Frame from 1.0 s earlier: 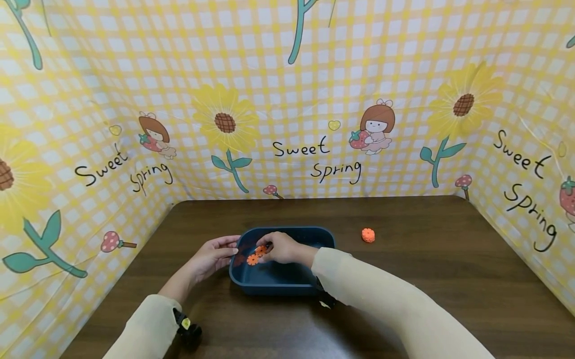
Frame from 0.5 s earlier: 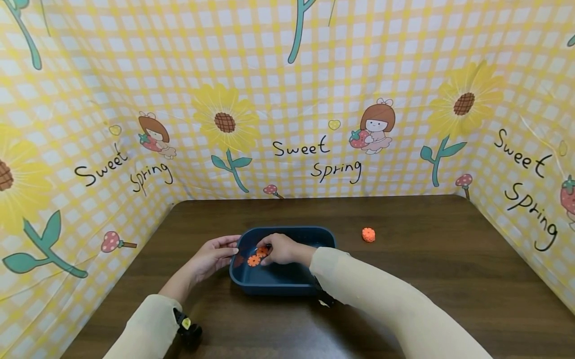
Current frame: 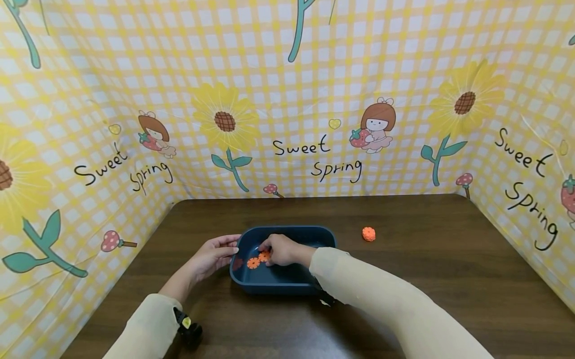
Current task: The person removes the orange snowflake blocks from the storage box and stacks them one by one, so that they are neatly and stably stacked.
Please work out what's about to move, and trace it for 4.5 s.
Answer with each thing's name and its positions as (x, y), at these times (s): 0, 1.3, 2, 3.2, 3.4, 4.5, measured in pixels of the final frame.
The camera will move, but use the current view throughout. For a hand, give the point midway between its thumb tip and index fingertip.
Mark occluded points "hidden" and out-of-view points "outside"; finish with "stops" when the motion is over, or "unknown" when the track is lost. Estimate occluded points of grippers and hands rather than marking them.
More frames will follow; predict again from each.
orange snowflake block: (264, 256) (265, 261) (265, 261) (266, 257) (269, 253) (319, 219)
right hand: (253, 255) (255, 260) (253, 260) (254, 255) (256, 252) (307, 219)

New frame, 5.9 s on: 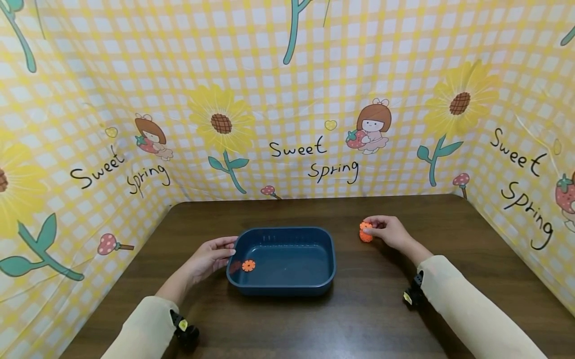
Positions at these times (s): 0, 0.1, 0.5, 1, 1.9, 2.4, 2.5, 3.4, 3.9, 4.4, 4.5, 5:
right hand: (354, 225) (354, 226) (354, 228) (353, 230) (353, 230) (354, 225) (351, 222) (300, 222) (263, 237) (241, 247) (239, 248) (237, 256)

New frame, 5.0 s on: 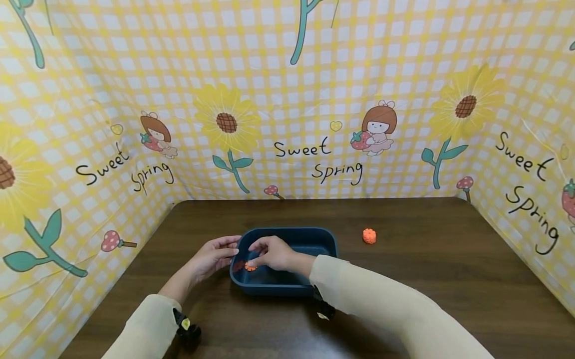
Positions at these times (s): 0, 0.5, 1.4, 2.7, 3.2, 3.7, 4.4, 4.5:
orange snowflake block: (251, 265) (251, 265) (253, 266) (256, 258) (262, 252) (273, 242) (306, 224) (312, 221)
right hand: (240, 255) (241, 259) (242, 266) (244, 258) (249, 250) (261, 242) (294, 224) (299, 221)

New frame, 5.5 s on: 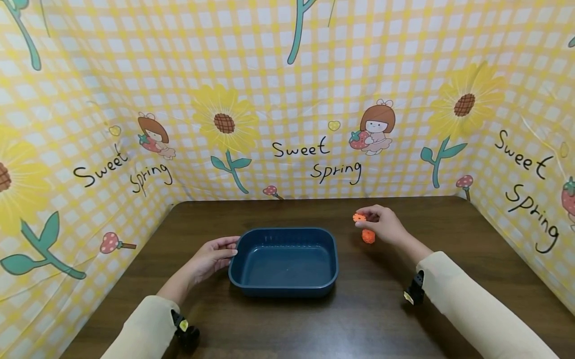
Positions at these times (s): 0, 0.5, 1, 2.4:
orange snowflake block: (359, 217) (368, 226) (369, 230) (368, 233)
right hand: (346, 218) (355, 225) (356, 228) (355, 231)

